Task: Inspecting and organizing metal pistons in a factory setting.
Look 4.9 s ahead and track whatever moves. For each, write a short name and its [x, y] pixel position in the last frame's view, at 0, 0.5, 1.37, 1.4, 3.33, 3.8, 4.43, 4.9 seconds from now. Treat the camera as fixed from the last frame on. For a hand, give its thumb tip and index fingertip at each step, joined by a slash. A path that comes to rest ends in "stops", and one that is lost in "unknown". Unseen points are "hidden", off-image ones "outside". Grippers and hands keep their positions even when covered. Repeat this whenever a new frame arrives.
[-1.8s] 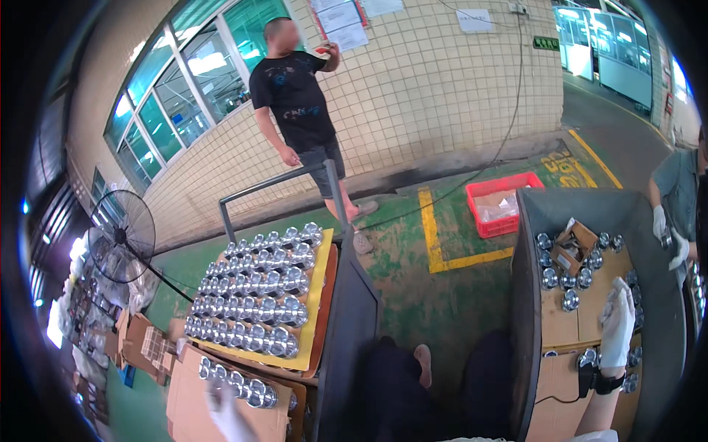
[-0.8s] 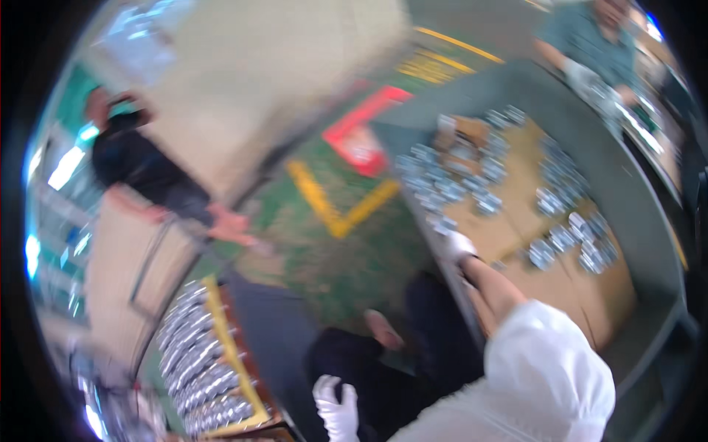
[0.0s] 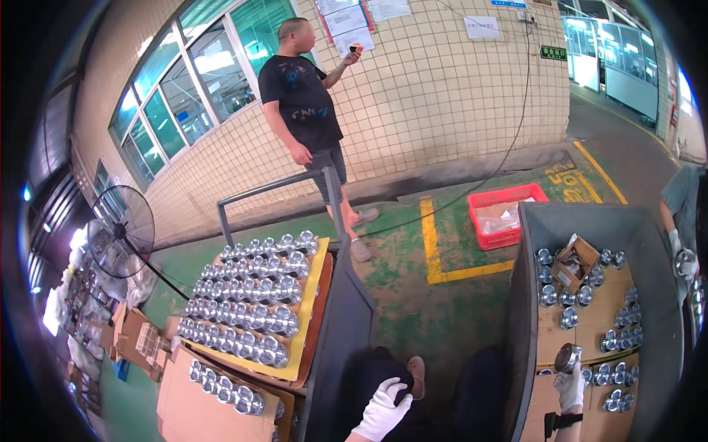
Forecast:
shiny metal piston: [566, 357] [544, 371] [419, 396] [418, 396] [425, 394] [429, 393] [423, 389] [423, 387]
left hand: [409, 397]/[404, 387] [412, 404]/[406, 390] [438, 412]/[425, 387] [438, 413]/[425, 387] [435, 408]/[437, 392] [435, 405]/[438, 396] stops
right hand: [578, 360]/[568, 366] [568, 357]/[557, 351] [467, 382]/[442, 386] [467, 382]/[442, 386] [469, 380]/[442, 383] [466, 383]/[439, 385] [466, 381]/[435, 386] [443, 401]/[442, 377]

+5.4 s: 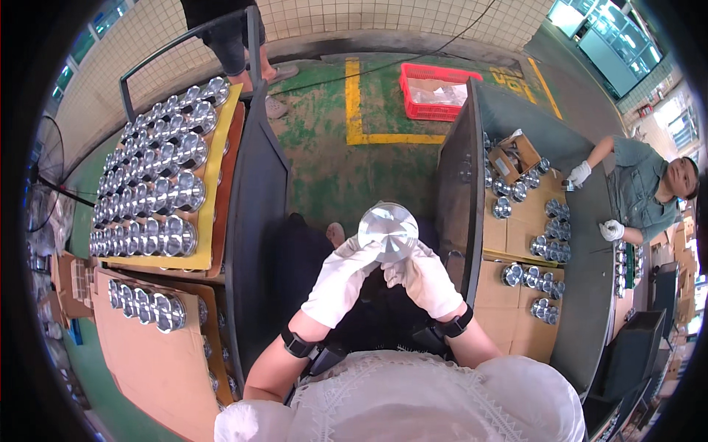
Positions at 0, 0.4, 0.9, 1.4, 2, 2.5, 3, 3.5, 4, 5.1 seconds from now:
shiny metal piston: [388, 231] [378, 222] [390, 234] [381, 238] [383, 233] [385, 232] [389, 238] [407, 263] [402, 256] [308, 291]
left hand: [369, 248]/[374, 236] [369, 244]/[363, 226] [382, 260]/[370, 229] [393, 258]/[372, 221] [378, 257]/[362, 229] [376, 255]/[361, 230] [364, 250]/[360, 228] [406, 282]/[398, 243] [410, 276]/[392, 233] [336, 284]/[309, 252]
right hand: [411, 244]/[395, 240] [417, 234]/[388, 237] [412, 237]/[385, 228] [398, 246]/[402, 224] [404, 237]/[380, 227] [380, 253]/[405, 215] [376, 258]/[408, 225] [434, 222]/[404, 225] [441, 221]/[393, 220] [427, 228]/[384, 218]

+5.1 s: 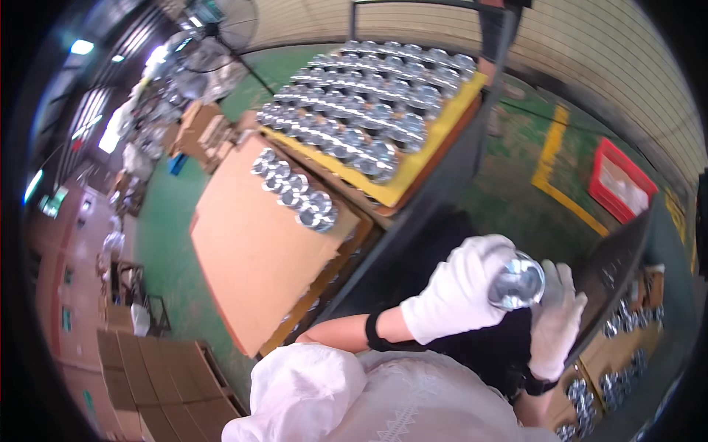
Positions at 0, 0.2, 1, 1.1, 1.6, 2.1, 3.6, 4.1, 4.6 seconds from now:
shiny metal piston: [515, 282] [336, 202] [262, 141] [261, 153] stops
shiny metal piston: [612, 328] [612, 328] [612, 328] [612, 328] [612, 328] [613, 314] [577, 274] [582, 287] [563, 279]
left hand: [502, 291]/[512, 252] [366, 218]/[343, 185] [273, 150]/[274, 146] [327, 132]/[329, 129] [461, 157]/[463, 145] [420, 265]/[425, 233] [543, 293]/[545, 278] [541, 307]/[555, 276] [535, 297]/[545, 268]
right hand: [584, 293]/[556, 265] [591, 293]/[570, 267] [610, 384]/[614, 368] [603, 387]/[605, 375] [558, 385]/[567, 387] [594, 317]/[602, 320] [569, 302]/[550, 287] [565, 293]/[549, 277] [554, 296]/[551, 274]

